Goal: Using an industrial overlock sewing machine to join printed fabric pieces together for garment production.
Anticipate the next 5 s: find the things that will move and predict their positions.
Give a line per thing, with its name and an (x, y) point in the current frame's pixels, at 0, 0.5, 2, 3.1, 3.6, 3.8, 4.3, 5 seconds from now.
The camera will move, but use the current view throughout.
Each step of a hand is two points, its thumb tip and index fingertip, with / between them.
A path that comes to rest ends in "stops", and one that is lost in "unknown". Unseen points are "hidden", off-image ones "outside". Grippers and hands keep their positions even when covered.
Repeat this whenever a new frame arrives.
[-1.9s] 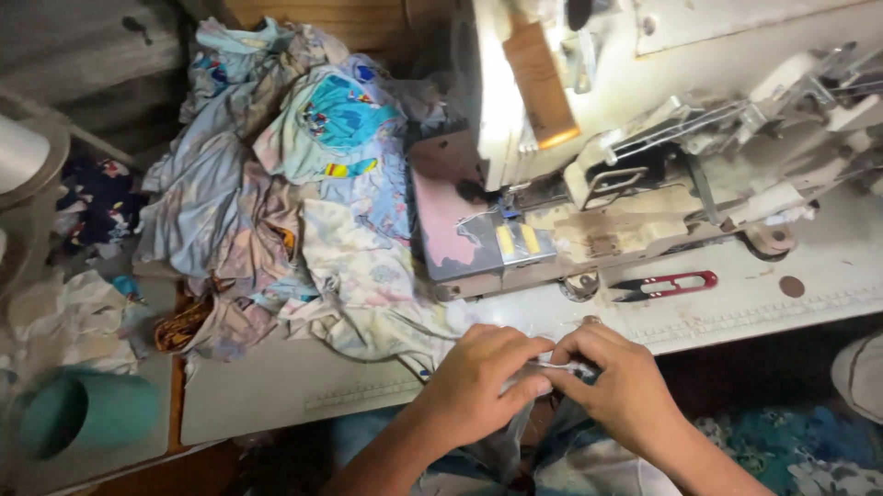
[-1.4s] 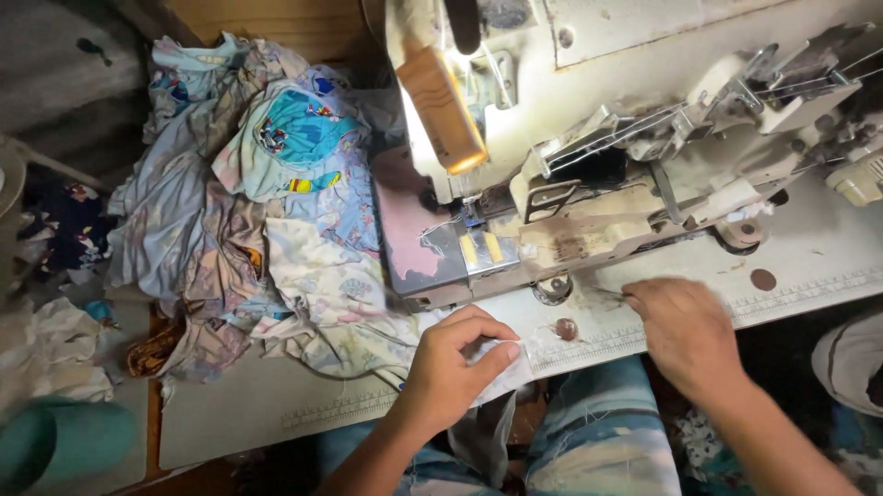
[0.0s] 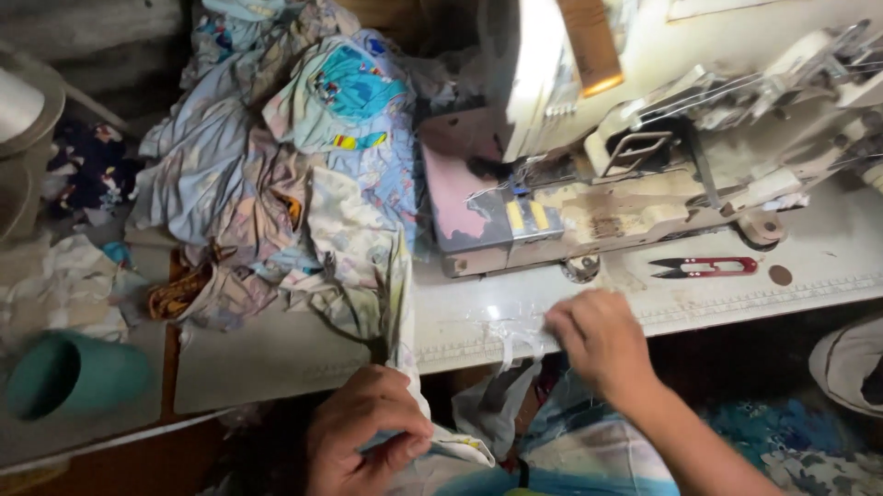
white printed fabric garment: (386, 310) (389, 316) (397, 325) (396, 320) (478, 232) (496, 247) (483, 247) (474, 236)
left hand: (424, 425)/(433, 426) (504, 403)/(505, 401) (433, 431)/(437, 416) (428, 438)/(427, 423) (474, 157)/(456, 173) (492, 177)/(483, 185) (482, 171)/(488, 144) (486, 172)/(472, 116)
right hand: (549, 318)/(554, 335) (521, 432)/(514, 373) (490, 466)/(475, 432) (507, 421)/(492, 398) (507, 246)/(491, 278) (525, 255)/(517, 289) (526, 264)/(512, 276) (527, 241)/(509, 275)

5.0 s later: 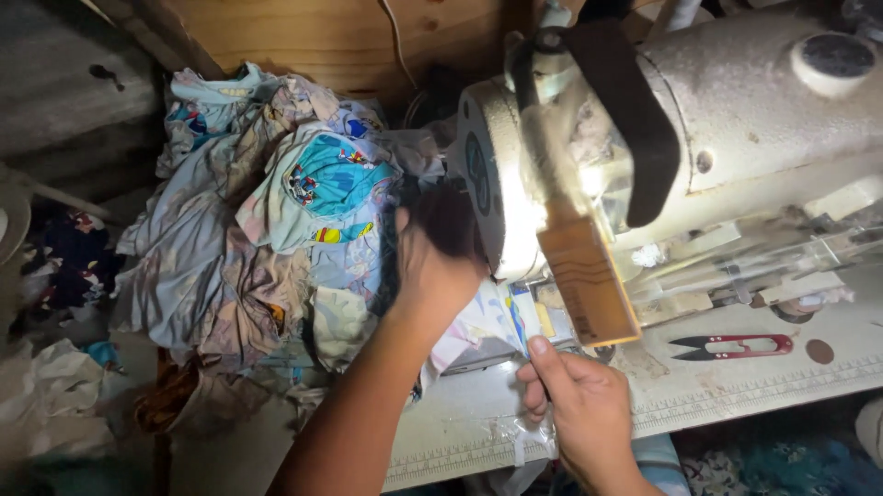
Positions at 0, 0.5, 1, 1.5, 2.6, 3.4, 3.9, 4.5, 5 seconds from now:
white printed fabric garment: (476, 331) (438, 328) (433, 344) (428, 343) (505, 369) (487, 371) (446, 345) (429, 363) (497, 379)
left hand: (485, 255)/(465, 195) (481, 276)/(490, 254) (478, 283)/(465, 284) (468, 286)/(465, 269) (515, 369)/(514, 361) (502, 336)/(489, 318) (462, 266)/(458, 253) (467, 291)/(471, 294) (516, 371)/(502, 367)
right hand: (534, 339)/(517, 375) (553, 329)/(523, 309) (546, 342)/(523, 317) (511, 309)/(510, 310) (509, 385)/(515, 390) (522, 432)/(519, 410) (518, 367)/(507, 354) (524, 357)/(524, 363) (512, 392)/(505, 383)

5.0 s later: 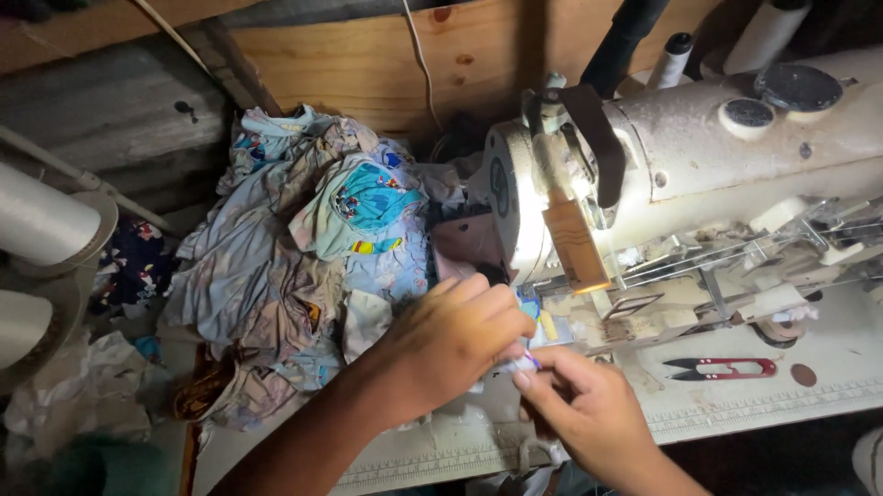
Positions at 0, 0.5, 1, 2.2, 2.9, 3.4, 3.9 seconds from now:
white printed fabric garment: (508, 364) (494, 368) (519, 347) (513, 319) (398, 357) (394, 359) (436, 343)
left hand: (525, 350)/(513, 346) (507, 349)/(494, 333) (516, 363)/(508, 367) (543, 352)/(515, 357) (507, 288)/(495, 300) (512, 286)/(501, 290) (472, 258)/(445, 222)
right hand: (520, 380)/(514, 374) (527, 414)/(523, 411) (527, 386)/(522, 371) (549, 353)/(537, 333) unknown

